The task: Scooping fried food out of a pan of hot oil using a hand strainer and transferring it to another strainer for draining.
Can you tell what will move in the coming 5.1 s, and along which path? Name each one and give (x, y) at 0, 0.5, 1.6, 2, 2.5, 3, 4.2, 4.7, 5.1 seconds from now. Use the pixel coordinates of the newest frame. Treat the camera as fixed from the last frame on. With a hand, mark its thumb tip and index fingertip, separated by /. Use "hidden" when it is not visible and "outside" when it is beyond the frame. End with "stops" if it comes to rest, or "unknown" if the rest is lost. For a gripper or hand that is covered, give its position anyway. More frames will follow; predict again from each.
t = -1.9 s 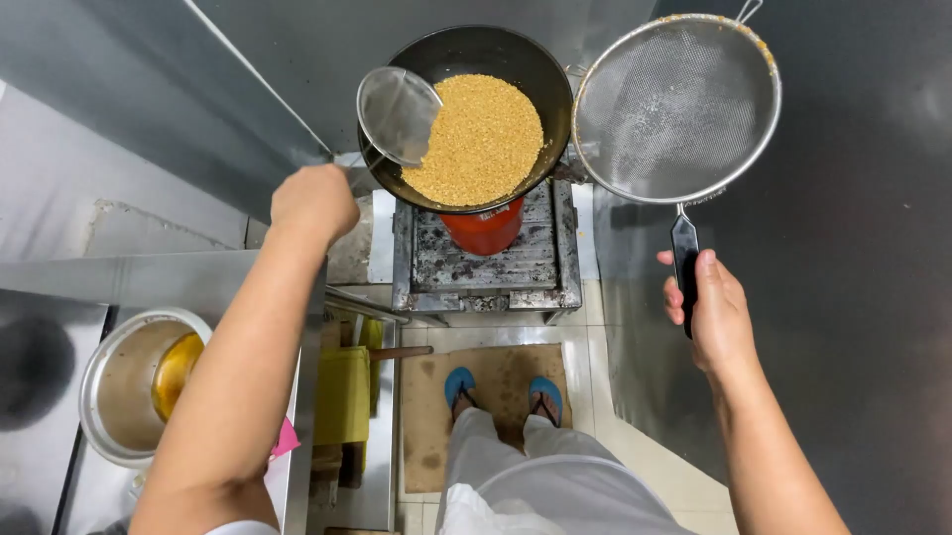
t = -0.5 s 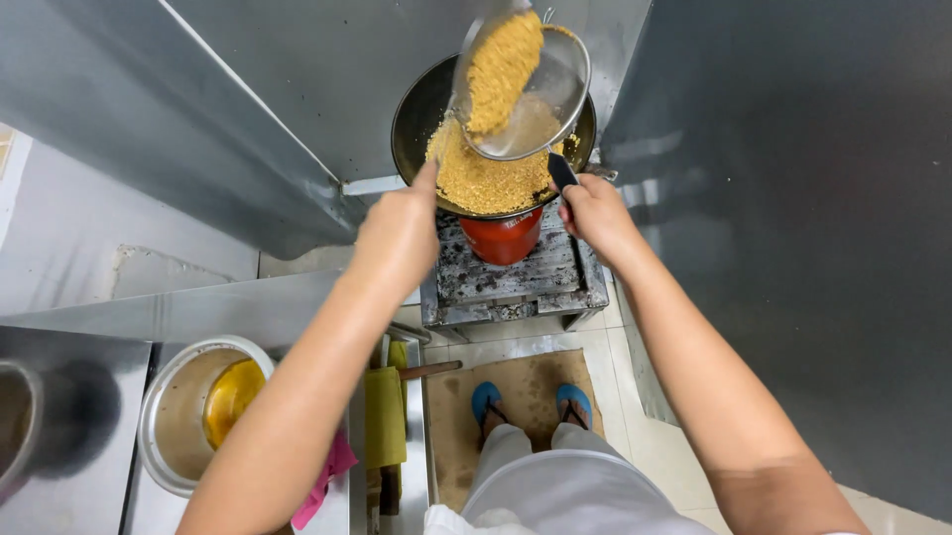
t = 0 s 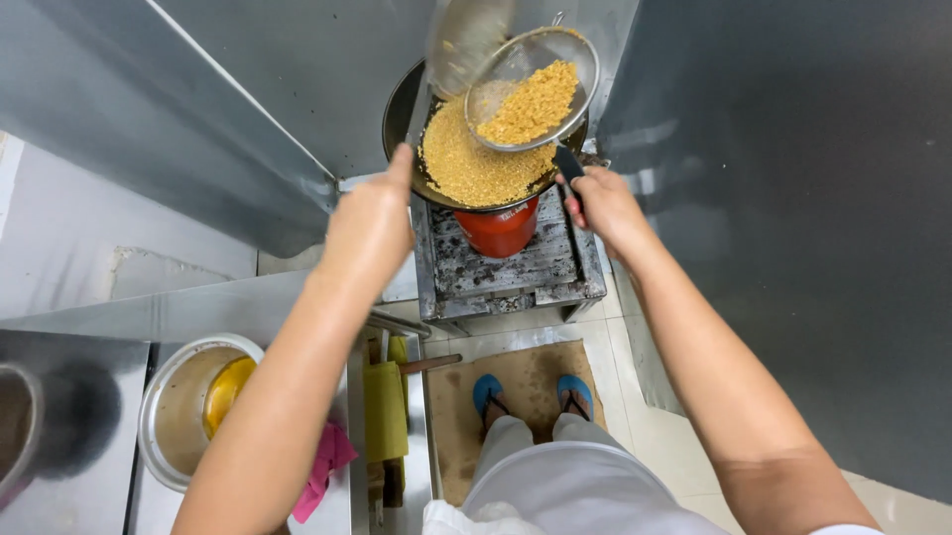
small fine-mesh skimmer with metal handle: (470, 42) (415, 135) (449, 52) (493, 50) (401, 94) (484, 88) (457, 173) (447, 156) (422, 120)
large mesh strainer with black handle: (531, 89) (564, 65) (553, 74) (520, 92) (557, 66) (576, 26) (536, 38) (542, 44) (544, 38)
left hand: (391, 215)/(402, 158) (389, 240)/(387, 228) (414, 209)/(404, 176) (421, 232)/(428, 174) (376, 214)/(374, 179) (424, 165)/(437, 140) (296, 184)/(370, 185) (299, 170)/(366, 158) (304, 172)/(352, 135)
right hand: (572, 179)/(562, 183) (606, 161)/(593, 164) (596, 167)/(585, 179) (566, 178)/(554, 181) (604, 156)/(591, 163) (635, 123)/(618, 128) (608, 127)/(581, 134) stops

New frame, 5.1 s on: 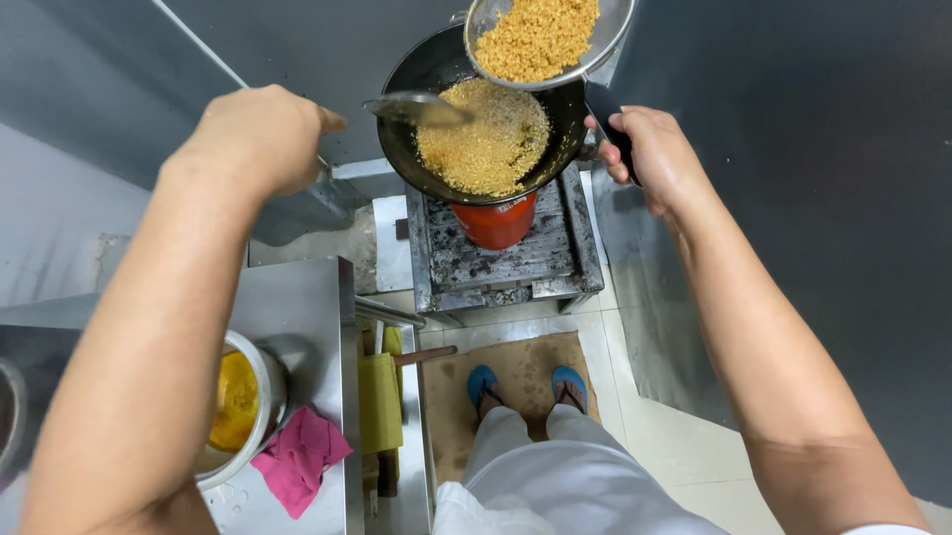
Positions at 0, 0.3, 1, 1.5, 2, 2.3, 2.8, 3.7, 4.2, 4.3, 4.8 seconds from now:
small fine-mesh skimmer with metal handle: (419, 110) (424, 68) (512, 124) (413, 89) (483, 41) (506, 54) (493, 19) (414, 96) (514, 127) (516, 121) (425, 61)
large mesh strainer with black handle: (549, 25) (549, 20) (568, 29) (569, 55) (520, 72) (511, 72) (514, 68) (546, 55) (566, 43) (570, 38) (569, 75)
left hand: (295, 163)/(345, 124) (349, 174)/(363, 137) (467, 213)/(459, 200) (393, 224)/(382, 199) (423, 219)/(421, 178) (428, 234)/(433, 189) (408, 241)/(416, 181) (384, 205)/(380, 176) (487, 212)/(485, 201) (486, 210)/(481, 197) (410, 217)/(398, 189)
right hand: (616, 119)/(588, 127) (613, 116)/(590, 122) (636, 128)/(617, 137) (610, 155)/(598, 165) (570, 170)/(556, 174) (563, 165)/(548, 167) (574, 173)/(556, 171) (610, 160)/(588, 160) (629, 153)/(609, 148) (636, 152)/(616, 148) (614, 173)/(600, 175)

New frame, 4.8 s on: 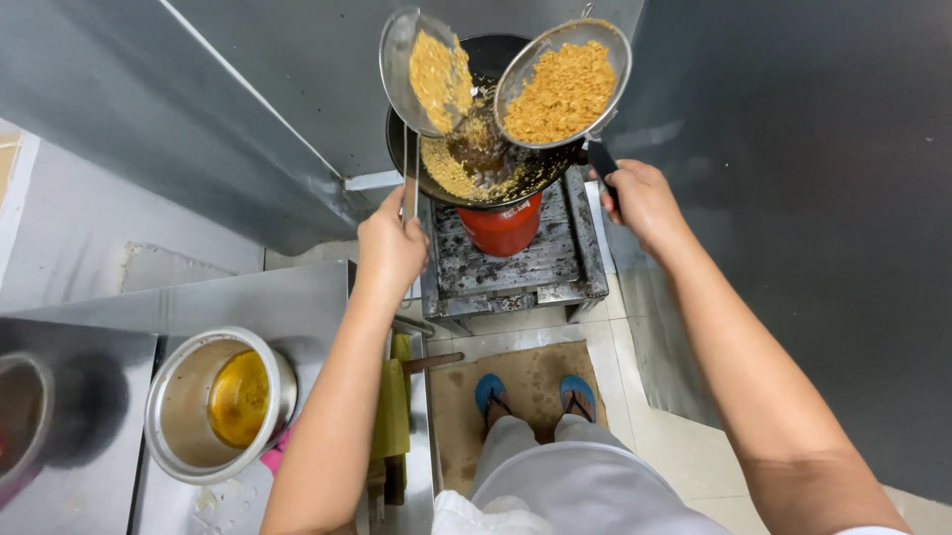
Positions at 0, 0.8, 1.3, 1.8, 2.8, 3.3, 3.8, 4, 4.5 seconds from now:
small fine-mesh skimmer with metal handle: (425, 73) (514, 58) (493, 48) (414, 95) (479, 102) (415, 78) (465, 152) (503, 147) (468, 93)
large mesh strainer with black handle: (562, 83) (512, 101) (515, 86) (540, 63) (548, 44) (548, 46) (564, 43) (568, 41) (575, 58)
left hand: (412, 218)/(401, 193) (454, 241)/(463, 206) (439, 232)/(442, 194) (389, 205)/(389, 176) (445, 205)/(441, 184) (386, 209)/(380, 167) (401, 225)/(404, 208) (441, 223)/(439, 206) (443, 213)/(435, 190)
right hand: (608, 175)/(595, 178) (568, 186)/(553, 184) (570, 177)/(559, 180) (601, 157)/(586, 159) (608, 147)/(590, 146) (609, 149)/(593, 145) (622, 148)/(605, 141) (629, 148)/(610, 141) (624, 162)/(607, 158)

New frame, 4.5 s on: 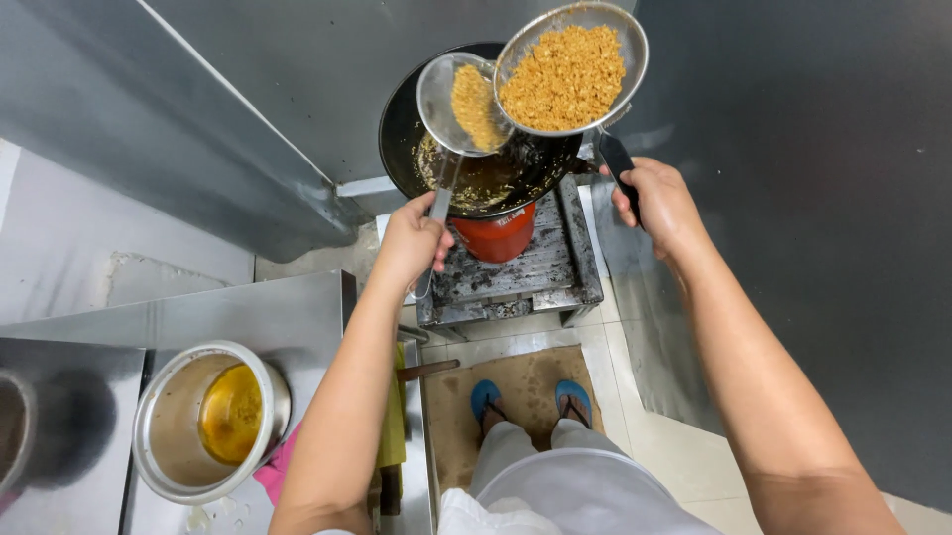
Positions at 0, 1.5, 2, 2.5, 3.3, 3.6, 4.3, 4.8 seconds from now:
small fine-mesh skimmer with metal handle: (464, 103) (505, 69) (407, 48) (417, 66) (414, 84) (418, 133) (512, 141) (426, 88)
large mesh strainer with black handle: (571, 68) (502, 114) (518, 101) (507, 101) (514, 71) (520, 70) (554, 49) (560, 82)
left hand: (439, 223)/(431, 200) (450, 247)/(453, 208) (387, 231)/(382, 190) (396, 233)/(392, 197) (347, 189)/(355, 156) (329, 196)/(342, 183) (446, 223)/(449, 206) (406, 237)/(400, 212)
right hand: (622, 172)/(604, 168) (558, 197)/(547, 201) (574, 201)/(561, 203) (563, 196)/(551, 200) (572, 178)/(558, 179) (579, 180)/(563, 182) (615, 168)/(597, 167) (605, 188)/(589, 191)

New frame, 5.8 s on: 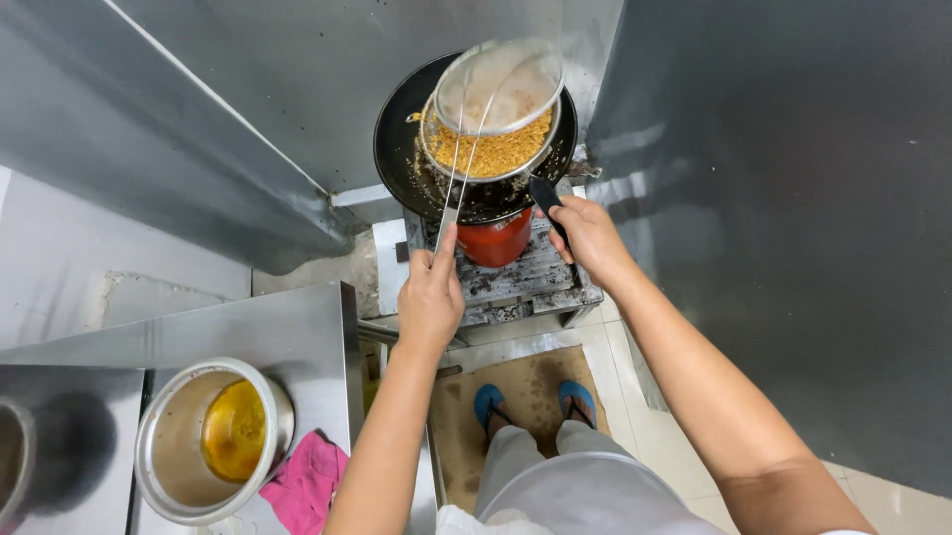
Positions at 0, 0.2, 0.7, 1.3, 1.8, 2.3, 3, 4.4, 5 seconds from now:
small fine-mesh skimmer with metal handle: (500, 86) (506, 100) (397, 98) (450, 92) (509, 117) (474, 165) (471, 158) (495, 134) (479, 133)
large mesh strainer with black handle: (491, 123) (494, 120) (500, 100) (518, 31) (535, 35) (512, 64) (504, 37) (500, 40) (483, 43)
left hand: (446, 265)/(454, 227) (447, 267)/(456, 230) (392, 231)/(387, 201) (417, 182)/(416, 163) (424, 200)/(436, 177) (359, 217)/(400, 192) (316, 185)/(362, 173) (380, 230)/(402, 209) (380, 229)/(398, 201)
right hand: (554, 208)/(542, 215) (556, 204)/(545, 212) (576, 189)/(561, 192) (611, 121)/(591, 128) (625, 126)/(605, 131) (589, 145)/(567, 157) (598, 105)/(573, 121) (592, 100)/(571, 117) (581, 107)/(561, 123)

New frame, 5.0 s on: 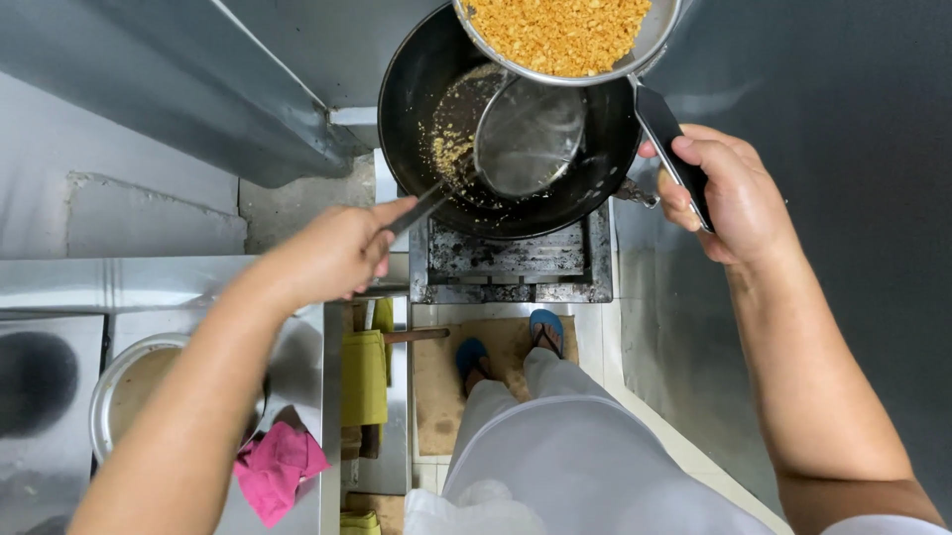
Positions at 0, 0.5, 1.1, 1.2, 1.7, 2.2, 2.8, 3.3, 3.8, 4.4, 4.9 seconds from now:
small fine-mesh skimmer with metal handle: (530, 134) (504, 176) (475, 180) (469, 166) (443, 182) (410, 119) (444, 60) (431, 27) (524, 110) (493, 59) (442, 57)
large mesh strainer with black handle: (565, 16) (567, 29) (565, 26) (564, 26) (566, 22) (569, 18) (592, 2) outside outside (598, 3) (590, 5)
left hand: (386, 246)/(412, 201) (294, 221)/(361, 189) (279, 188)/(345, 172) (281, 169)/(346, 156) (222, 155)/(340, 163) (194, 85)/(305, 89) (194, 123)/(312, 74) (285, 194)/(337, 111) (442, 238)/(448, 201) (401, 222)/(408, 168) (274, 201)/(339, 124)
right hand: (679, 143)/(645, 156) (686, 152)/(649, 164) (680, 156)/(644, 170) (681, 158)/(641, 172) (679, 162)/(643, 172) (677, 161)/(642, 172) (694, 156)/(657, 165) (689, 153)/(651, 163) (711, 164)/(673, 174) (702, 168)/(661, 178) (695, 177)/(658, 188)

